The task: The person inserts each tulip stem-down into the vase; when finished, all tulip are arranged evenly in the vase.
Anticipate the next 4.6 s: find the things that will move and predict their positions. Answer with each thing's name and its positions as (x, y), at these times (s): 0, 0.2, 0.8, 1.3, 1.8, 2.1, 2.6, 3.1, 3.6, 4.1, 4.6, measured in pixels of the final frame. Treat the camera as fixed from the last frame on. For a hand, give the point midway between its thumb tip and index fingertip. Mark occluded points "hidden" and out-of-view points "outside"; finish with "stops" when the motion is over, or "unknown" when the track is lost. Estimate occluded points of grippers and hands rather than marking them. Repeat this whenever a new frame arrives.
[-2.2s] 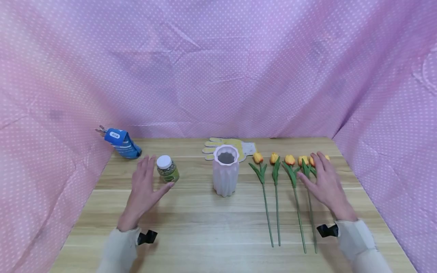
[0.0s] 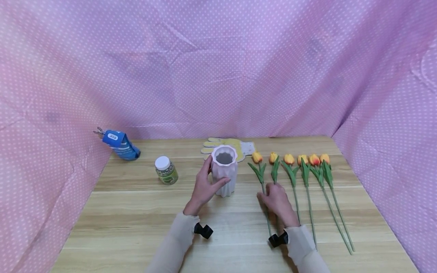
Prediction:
yellow-orange tulip with green stem: (262, 184) (262, 184) (262, 184) (262, 184) (261, 184) (261, 184) (262, 182) (264, 179) (270, 175) (274, 173) (281, 171)
right hand: (262, 197) (262, 198) (262, 197) (261, 195) (260, 191) (261, 190) (261, 188) (262, 183) (268, 179) (273, 176) (280, 173)

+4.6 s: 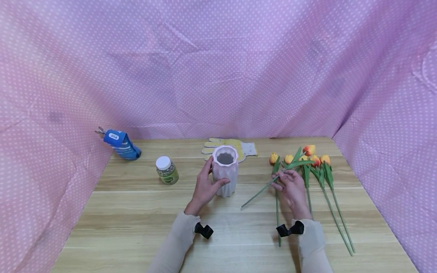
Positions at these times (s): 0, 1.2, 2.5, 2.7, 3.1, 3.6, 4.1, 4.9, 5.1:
yellow-orange tulip with green stem: (281, 171) (306, 162) (309, 138) (303, 133) (291, 132) (280, 132) (266, 132) (248, 133) (244, 130)
right hand: (281, 173) (305, 163) (307, 136) (301, 132) (289, 130) (274, 132) (260, 133) (241, 136) (236, 136)

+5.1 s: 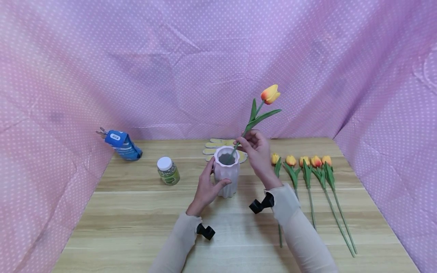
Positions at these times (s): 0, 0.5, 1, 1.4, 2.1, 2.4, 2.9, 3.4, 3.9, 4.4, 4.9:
yellow-orange tulip with green stem: (246, 131) (233, 133) (222, 142) (220, 146) stops
right hand: (238, 137) (227, 142) (221, 148) (220, 149) (243, 138) (255, 138) (272, 150) (280, 164) (279, 175) (278, 182) (275, 186)

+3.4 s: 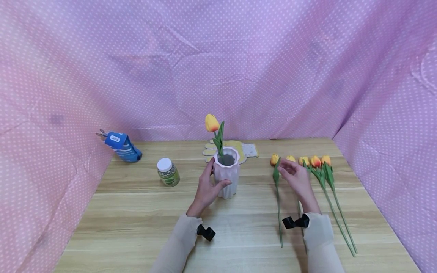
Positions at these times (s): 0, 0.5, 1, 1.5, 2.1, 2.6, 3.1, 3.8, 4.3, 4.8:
right hand: (280, 165) (279, 176) (278, 182) (275, 186) (275, 187) (275, 184) (275, 189) (276, 190) (276, 185) (279, 180)

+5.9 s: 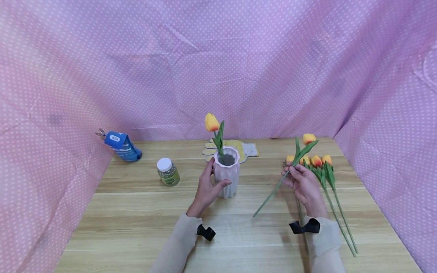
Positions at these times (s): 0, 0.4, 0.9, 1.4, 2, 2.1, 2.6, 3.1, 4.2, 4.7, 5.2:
yellow-orange tulip with green stem: (291, 167) (301, 155) (308, 141) (309, 130) (300, 122) (297, 121) (288, 121) (279, 123) (258, 122) (243, 130) (236, 134)
right hand: (288, 166) (299, 155) (307, 138) (308, 126) (296, 118) (294, 117) (285, 116) (275, 117) (252, 120) (237, 130) (229, 136)

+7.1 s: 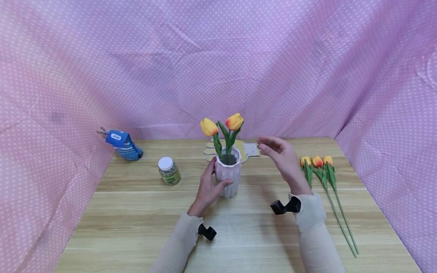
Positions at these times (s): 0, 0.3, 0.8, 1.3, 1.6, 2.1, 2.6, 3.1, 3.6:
right hand: (259, 142) (279, 144) (299, 161) (301, 175) (300, 181) (299, 187) (296, 192) stops

